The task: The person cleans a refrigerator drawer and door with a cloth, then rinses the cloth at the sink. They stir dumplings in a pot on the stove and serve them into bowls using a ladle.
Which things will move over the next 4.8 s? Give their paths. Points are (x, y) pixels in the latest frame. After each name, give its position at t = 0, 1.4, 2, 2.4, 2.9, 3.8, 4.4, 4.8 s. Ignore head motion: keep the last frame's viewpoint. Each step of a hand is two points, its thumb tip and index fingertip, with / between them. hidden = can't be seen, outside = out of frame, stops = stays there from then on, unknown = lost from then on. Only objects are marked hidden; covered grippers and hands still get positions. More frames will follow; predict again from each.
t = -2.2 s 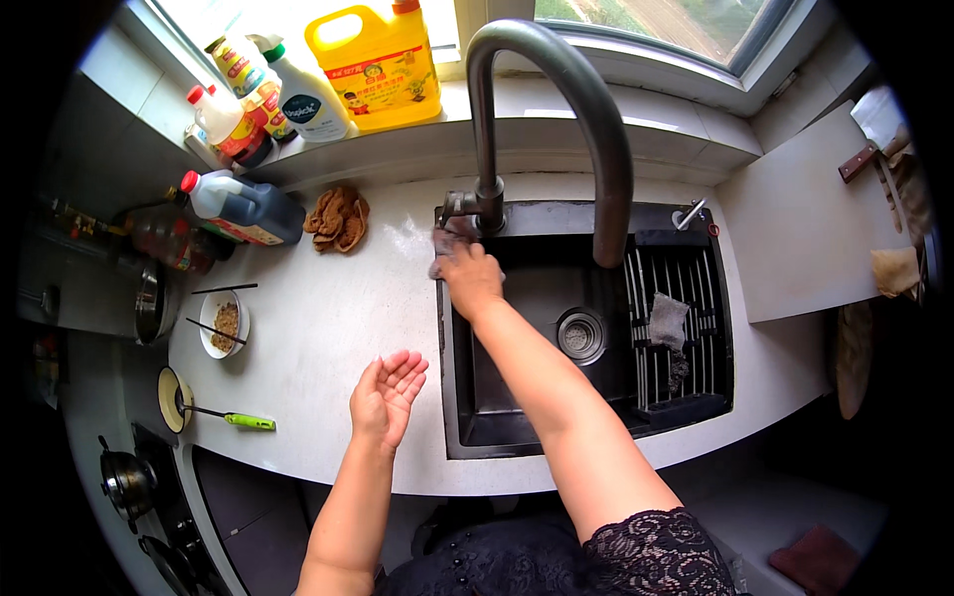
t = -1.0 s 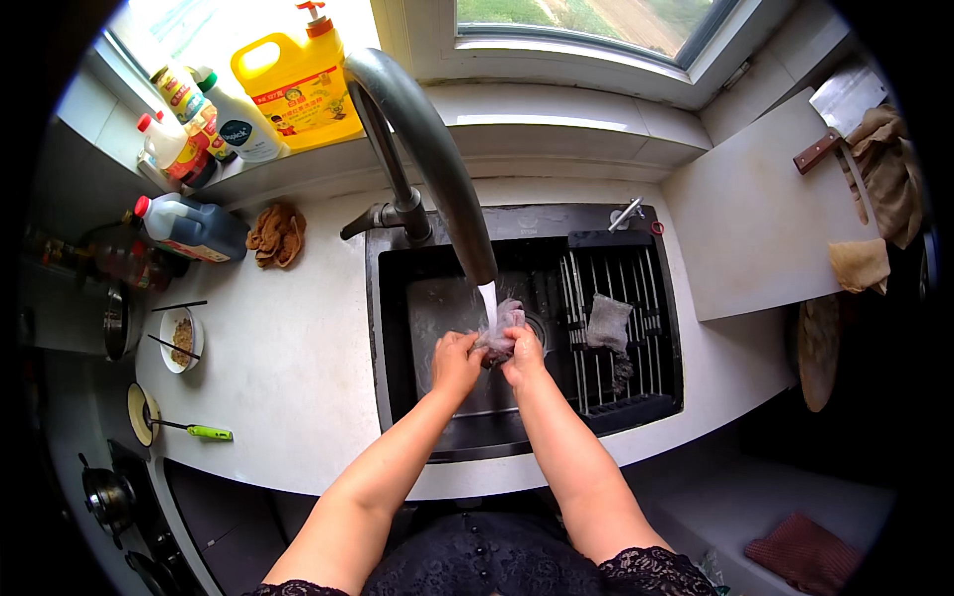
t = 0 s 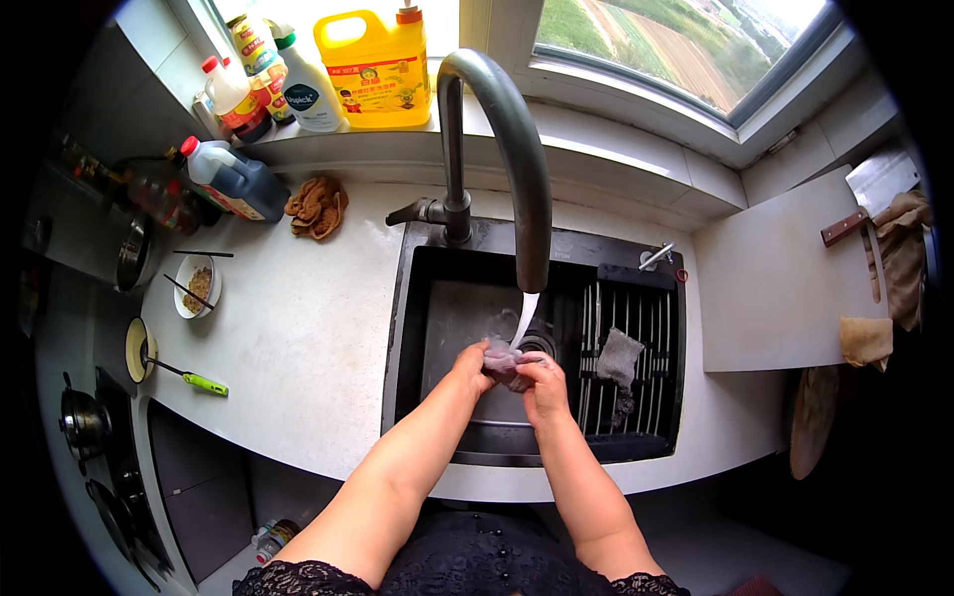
grey-pink cleaning cloth: (502, 362) (502, 379) (499, 356) (506, 363) (482, 383) (512, 373) (496, 371) (507, 380)
left hand: (483, 336)/(500, 341) (494, 343)/(508, 358) (493, 347)/(501, 357) (472, 345)/(486, 350) (484, 374)/(487, 345) (497, 348)/(515, 352) (491, 356)/(501, 364) (501, 355)/(511, 362)
right hand: (519, 364)/(524, 355) (516, 356)/(523, 367) (492, 369)/(504, 377) (476, 384)/(489, 383) (481, 332)/(480, 344) (521, 361)/(530, 366) (485, 390)/(492, 389) (513, 364)/(518, 369)

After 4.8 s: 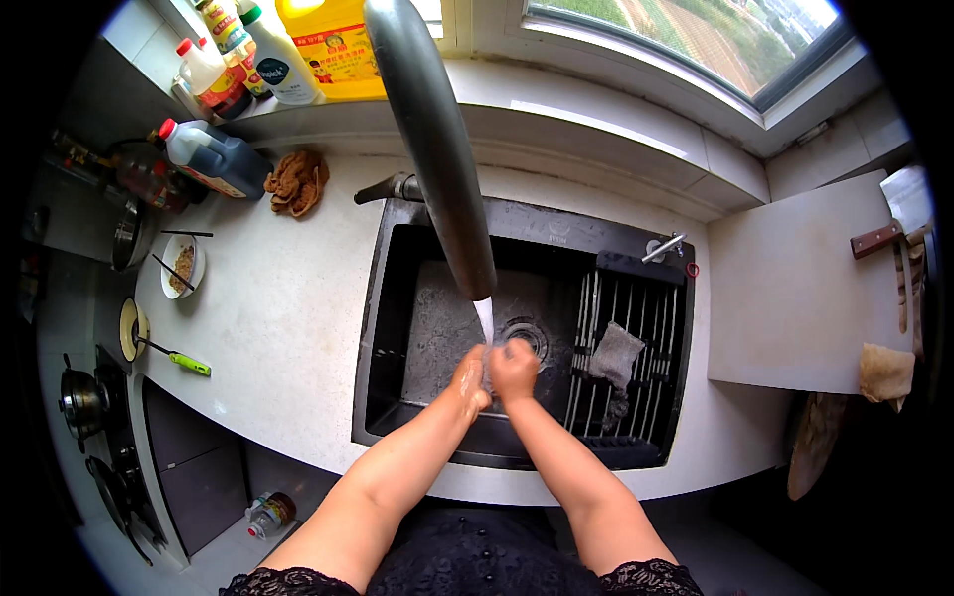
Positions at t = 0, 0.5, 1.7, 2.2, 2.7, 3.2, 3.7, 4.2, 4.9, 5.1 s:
grey-pink cleaning cloth: (490, 368) (499, 361) (486, 352) (491, 358) (495, 347) (479, 366) (467, 389) (472, 400) (480, 391) (480, 389)
left hand: (486, 341)/(496, 349) (485, 334)/(486, 335) (471, 325)/(491, 336) (481, 333)/(495, 347) (398, 213)/(349, 206) (457, 312)/(433, 332) (446, 347)/(483, 357) (483, 408)/(494, 386) (496, 410)/(486, 409) (492, 410)/(482, 405)
right hand: (496, 352)/(502, 357) (505, 349)/(497, 353) (486, 356)/(492, 360) (493, 358)/(500, 368) (483, 332)/(499, 333) (459, 383)/(478, 357) (486, 361)/(475, 355) (463, 379)/(448, 359) (462, 348)/(476, 376) (463, 351)/(472, 375)

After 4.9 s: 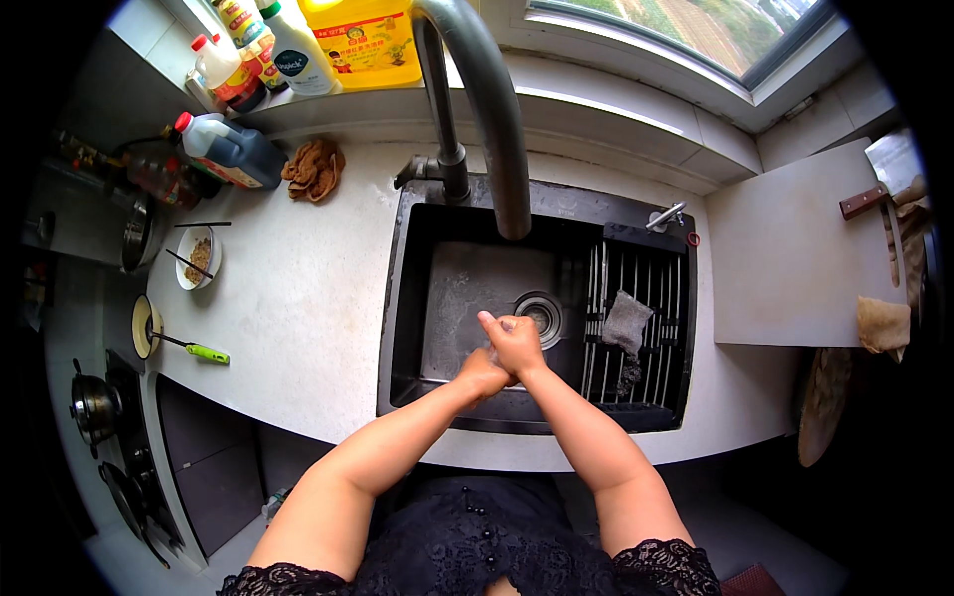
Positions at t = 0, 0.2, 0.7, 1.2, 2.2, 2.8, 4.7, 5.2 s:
grey-pink cleaning cloth: (499, 358) (499, 356) (521, 391) (505, 365) (478, 353) (469, 338) (382, 347) (371, 333)
left hand: (516, 376)/(505, 376) (512, 376)/(502, 373) (534, 425)/(528, 416) (517, 387)/(508, 383) (459, 337)/(466, 333) (443, 364)/(440, 329) (402, 334)/(412, 289) (324, 324)/(343, 303)
right hand: (481, 316)/(496, 343) (482, 318)/(492, 342) (508, 369)/(486, 337) (492, 319)/(482, 313) (503, 357)/(498, 335) (452, 364)/(451, 344) (380, 303)/(393, 277) (356, 342)/(342, 320)

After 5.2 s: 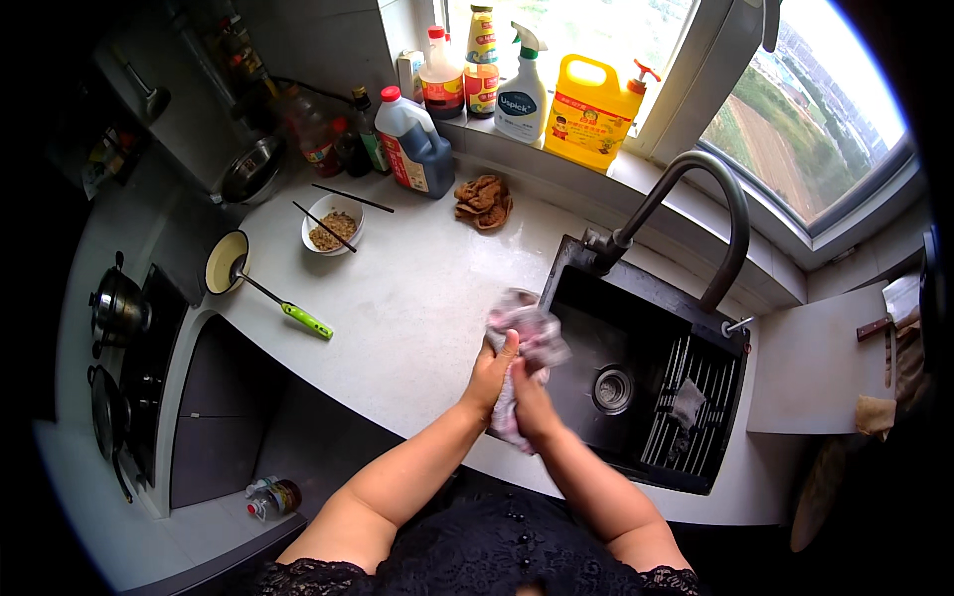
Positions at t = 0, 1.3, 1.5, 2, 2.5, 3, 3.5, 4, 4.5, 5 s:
grey-pink cleaning cloth: (523, 355) (556, 253) (518, 302) (547, 275) (547, 275) hidden hidden hidden hidden hidden
steel ladle with green handle: (277, 299) (277, 299) (277, 299) (277, 299) (305, 283) (189, 239) (113, 252) (107, 308) (117, 298) (124, 290)
domed steel pot lid with black knob: (103, 302) (103, 302) (103, 302) (103, 302) (103, 302) (113, 306) (101, 297) (91, 382) (100, 411) (101, 416)
left hand: (503, 334)/(509, 322) (411, 396)/(399, 377) (416, 408)/(404, 388) (258, 419)/(245, 403) (146, 382)/(140, 377) (102, 301)/(101, 292) (89, 303)/(87, 296) (93, 394)/(92, 389) (100, 421)/(103, 419) (100, 426)/(103, 423)
right hand: (540, 355)/(513, 336) (521, 268)/(540, 249) (487, 338)/(499, 313) (342, 357)/(341, 356) (340, 314)/(344, 296) (208, 276)/(214, 275) (127, 283)/(129, 261) (110, 299)/(116, 300) (115, 287)/(121, 284) (128, 280)/(128, 278)

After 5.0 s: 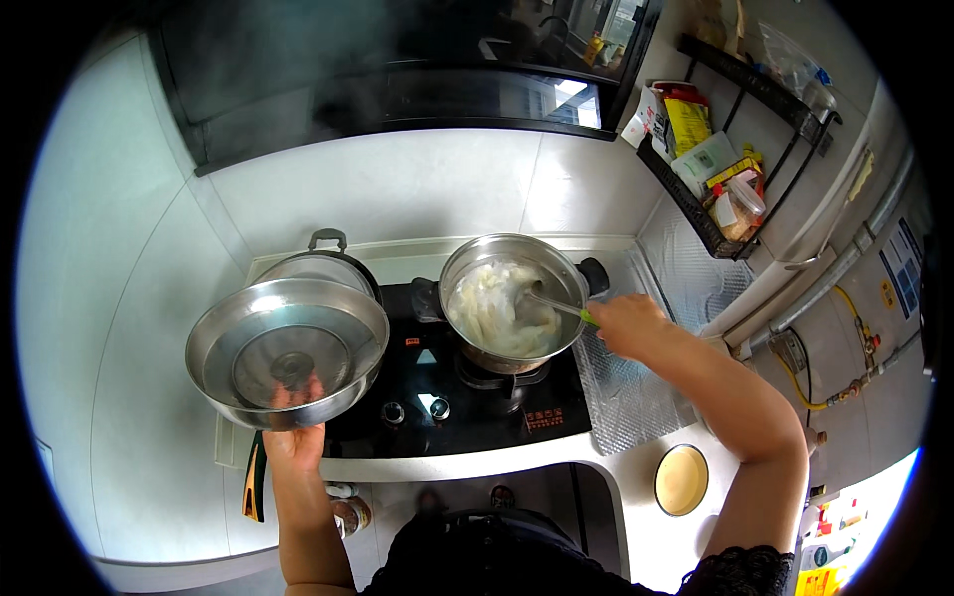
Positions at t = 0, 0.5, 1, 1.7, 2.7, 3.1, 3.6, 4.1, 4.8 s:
steel ladle with green handle: (571, 310) (596, 296) (589, 337) (547, 316) (583, 348) (548, 337) (563, 322) (561, 345) (554, 321)
domed steel pot lid with black knob: (288, 352) (288, 357) (301, 356) (306, 355) (293, 373) (290, 372) (284, 373) stops
left hand: (276, 383)/(279, 367) (275, 384)/(281, 369) (290, 385)/(292, 367) (293, 383)/(297, 367) (281, 400)/(289, 383) (279, 400)/(287, 382) (274, 398)/(279, 382) stops
right hand: (613, 333)/(602, 319) (648, 313)/(634, 301) (629, 340)/(619, 335) (578, 345)/(578, 324) (626, 365)/(625, 354) (582, 358)/(578, 341) (590, 350)/(595, 341) (595, 358)/(593, 353) (558, 318)/(560, 317)

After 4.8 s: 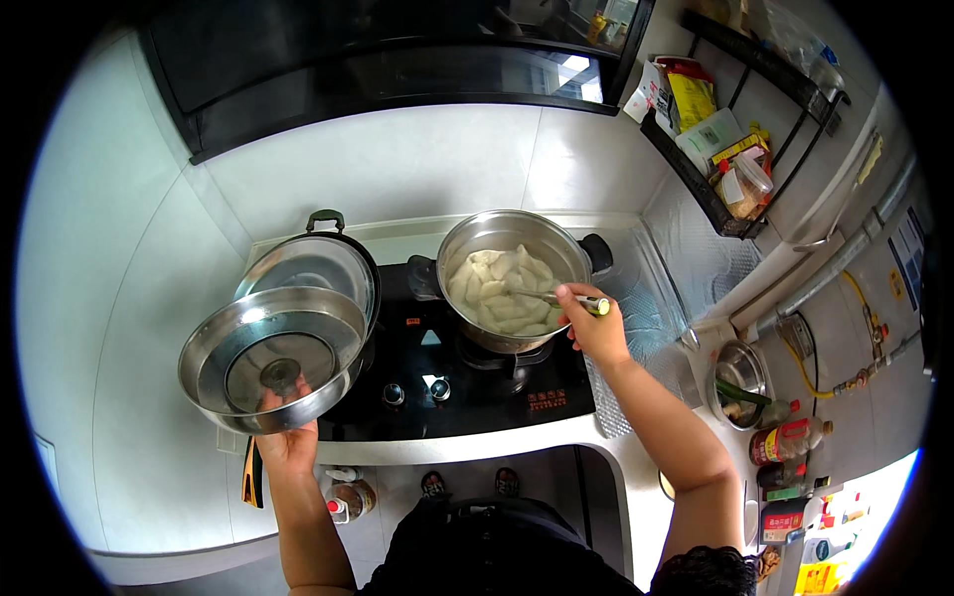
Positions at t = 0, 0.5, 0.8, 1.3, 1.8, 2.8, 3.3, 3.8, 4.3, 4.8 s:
steel ladle with green handle: (555, 297) (579, 305) (584, 305) (582, 311) (568, 315) (560, 343) (560, 364) (661, 427) (713, 526) (692, 515)
domed steel pot lid with black knob: (273, 361) (279, 359) (283, 352) (285, 344) (252, 333) (300, 302) stops
left hand: (265, 387)/(268, 371) (269, 387)/(279, 370) (272, 380)/(282, 362) (275, 369)/(286, 355) (241, 359)/(246, 345) (285, 287)/(287, 268) (282, 291)/(280, 266) (499, 448)/(506, 417) (573, 532)/(586, 508) (573, 541)/(583, 518)
right hand: (559, 293)/(561, 292) (619, 305)/(608, 303) (633, 323)/(624, 316) (624, 349)/(621, 335) (602, 380)/(595, 366) (573, 430)/(561, 407) (560, 450)/(559, 431) (648, 509)/(662, 505) (694, 572)/(705, 567) (679, 572)/(679, 562)

